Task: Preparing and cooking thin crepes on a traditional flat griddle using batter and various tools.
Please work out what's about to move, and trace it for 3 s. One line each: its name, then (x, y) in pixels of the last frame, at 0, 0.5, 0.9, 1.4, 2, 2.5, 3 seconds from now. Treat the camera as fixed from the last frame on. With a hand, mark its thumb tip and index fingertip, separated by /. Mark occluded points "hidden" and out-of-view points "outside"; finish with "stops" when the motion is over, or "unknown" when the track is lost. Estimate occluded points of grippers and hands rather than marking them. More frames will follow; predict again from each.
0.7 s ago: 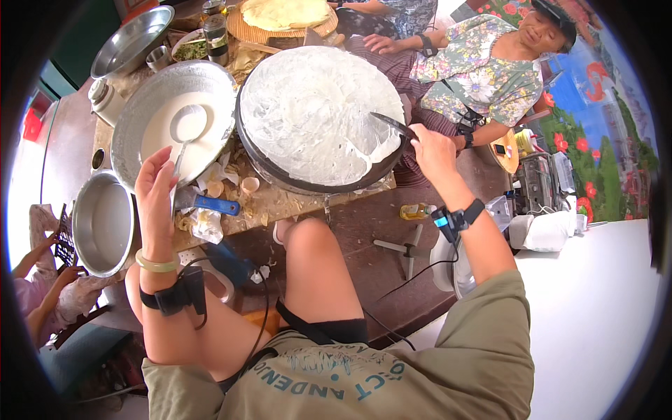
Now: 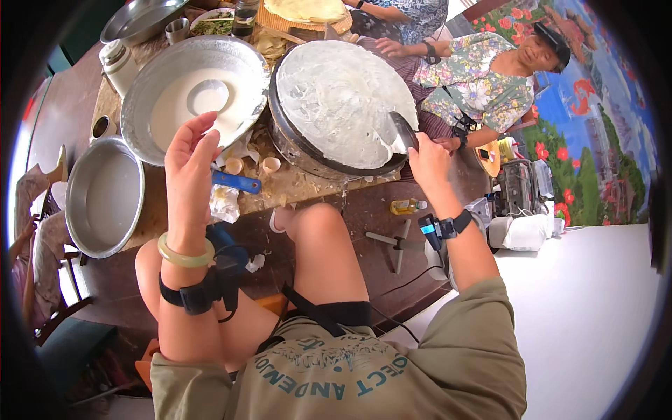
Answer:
black flat batter scraper: (403, 130) (408, 136) (404, 137) (369, 111) (359, 100) (342, 110) (346, 47)
left hand: (211, 129)/(214, 114) (205, 133)/(210, 116) (201, 136)/(207, 118) (193, 137)/(202, 118) (196, 135)/(203, 119) (195, 141)/(200, 126) unknown
right hand: (411, 148)/(420, 140) (408, 150)/(419, 146) (401, 150)/(413, 150) (369, 127)/(380, 126) (378, 105)/(380, 92) (352, 101)/(339, 92) (347, 44)/(348, 40)

